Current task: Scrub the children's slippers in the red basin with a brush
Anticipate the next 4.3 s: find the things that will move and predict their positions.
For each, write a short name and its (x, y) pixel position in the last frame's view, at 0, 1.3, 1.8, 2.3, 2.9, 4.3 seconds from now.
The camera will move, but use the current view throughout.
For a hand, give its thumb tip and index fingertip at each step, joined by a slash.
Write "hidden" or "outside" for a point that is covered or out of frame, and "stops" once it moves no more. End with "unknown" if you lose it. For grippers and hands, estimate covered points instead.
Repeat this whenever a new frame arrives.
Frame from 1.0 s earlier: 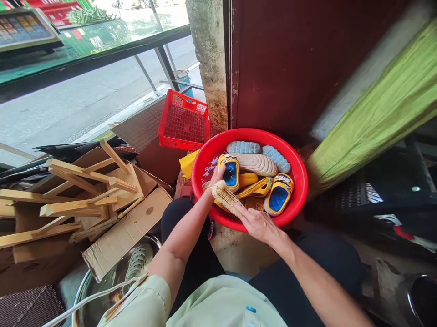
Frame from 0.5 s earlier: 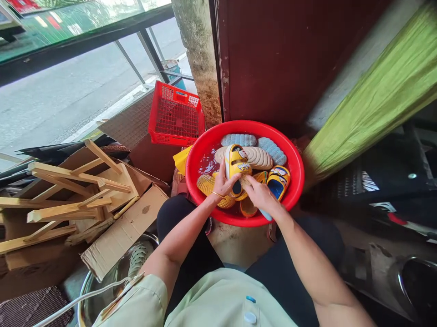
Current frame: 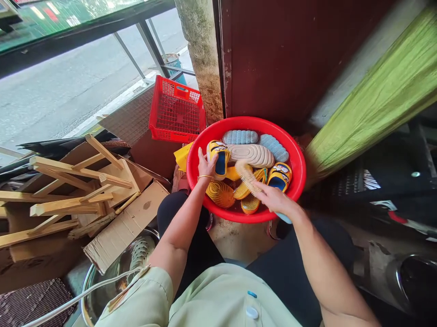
scrub brush with blue handle: (255, 185) (264, 183) (257, 164) (257, 175) (259, 169) (250, 167)
yellow slipper with blue insole: (218, 159) (207, 160) stops
yellow slipper with teal trim: (221, 193) (225, 193) (233, 170) (236, 170) (240, 172) (232, 172)
left hand: (218, 157)/(204, 147) (218, 197)/(231, 184) (228, 166)/(235, 158) (231, 163)/(239, 161) (245, 175)/(243, 160) (235, 169)/(239, 169)
right hand: (257, 193)/(252, 183) (265, 191)/(261, 179) (256, 180)/(255, 166) (256, 178)/(253, 169) (258, 178)/(256, 166) (254, 183)/(251, 169)

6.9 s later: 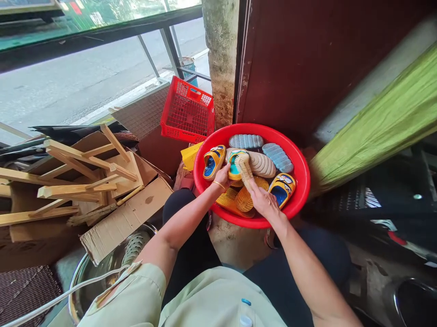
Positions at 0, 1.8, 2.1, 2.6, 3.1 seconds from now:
scrub brush with blue handle: (248, 176) (274, 190) (274, 188) (253, 171) (258, 181)
yellow slipper with teal trim: (234, 165) (241, 157) (241, 157) (241, 157) hidden
yellow slipper with teal trim: hidden (236, 178) (235, 169) (240, 172) (231, 155)
left hand: (231, 163)/(234, 165) (234, 186)/(238, 171) (239, 175)/(238, 161) (242, 174)/(240, 164) (230, 158)/(225, 148)
right hand: (252, 191)/(250, 178) (271, 196)/(273, 186) (274, 195)/(273, 186) (257, 191)/(256, 177) (254, 191)/(256, 178)

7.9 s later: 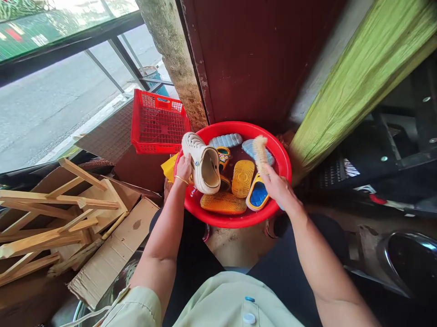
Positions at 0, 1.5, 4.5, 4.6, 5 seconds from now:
scrub brush with blue handle: (262, 161) (276, 160) (228, 191) (234, 186) (239, 193)
light blue child's clog: (251, 149) hidden (224, 162) (223, 159) (224, 164)
right hand: (263, 178)/(263, 166) (278, 178)/(278, 160) (242, 205)/(234, 190) (247, 204)/(238, 189) (255, 207)/(244, 194)

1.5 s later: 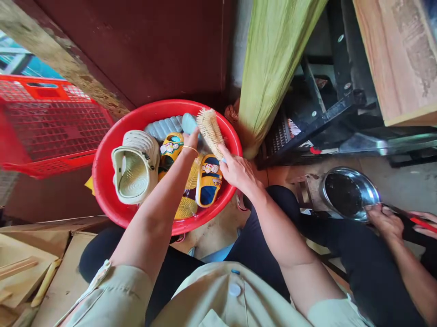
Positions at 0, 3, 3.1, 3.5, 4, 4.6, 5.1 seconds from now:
scrub brush with blue handle: (216, 142) (172, 194) (179, 185) (187, 191) (210, 172) (212, 161) (213, 166)
light blue child's clog: hidden (165, 157) (163, 154) (164, 160) (172, 170) (178, 173) (178, 173)
right hand: (222, 162)/(219, 141) (192, 205)/(180, 190) (199, 200)/(185, 187) (207, 201)/(193, 190) (221, 184)/(211, 170) (224, 176)/(214, 163) (225, 179)/(215, 167)

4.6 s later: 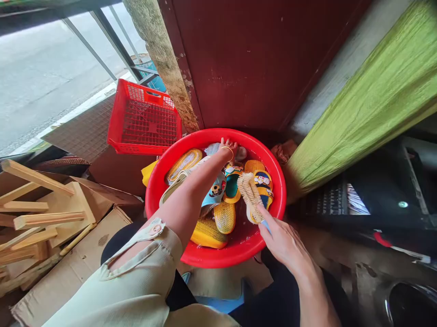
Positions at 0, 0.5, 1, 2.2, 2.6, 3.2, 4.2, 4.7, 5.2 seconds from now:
scrub brush with blue handle: (255, 203) (254, 209) (245, 212) (237, 220) (234, 203) (226, 205) (230, 201) (219, 210) (225, 227)
light blue child's clog: (222, 150) (230, 157) (218, 177) (208, 197) (210, 198) hidden (207, 200) (195, 187) (209, 194)
left hand: (234, 166)/(239, 148) (231, 166)/(238, 146) (215, 182)/(229, 178) (201, 208)/(205, 192) (201, 199)/(204, 189) unknown
right hand: (263, 227)/(256, 207) (262, 231)/(255, 210) (247, 227)/(243, 210) (240, 245)/(237, 220) (238, 218)/(237, 198) (229, 224)/(226, 204) (233, 221)/(232, 202) (227, 232)/(221, 212) (219, 228)/(218, 212)

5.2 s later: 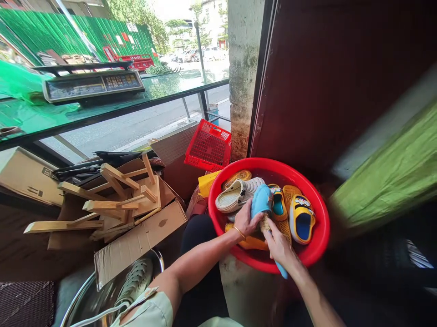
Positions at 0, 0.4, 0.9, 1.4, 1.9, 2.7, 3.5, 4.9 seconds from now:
scrub brush with blue handle: (270, 234) (262, 237) (266, 235) (284, 219) (278, 211) (271, 211) (262, 225) (286, 240)
light blue child's clog: (262, 202) (256, 195) (257, 198) (258, 203) (259, 207) (258, 213) (261, 204) (261, 209)
left hand: (262, 215)/(254, 198) (255, 204)/(247, 191) (256, 205)/(251, 196) (255, 212)/(252, 198) (252, 220)/(252, 203) (258, 224)/(256, 203) (251, 224)/(247, 209) (261, 247)/(269, 236)
right hand: (266, 232)/(263, 220) (263, 242)/(258, 229) (266, 239)/(260, 225) (288, 239)/(284, 222) (279, 224)/(277, 210) (280, 229)/(276, 213) (275, 239)/(268, 221) (292, 254)/(284, 238)

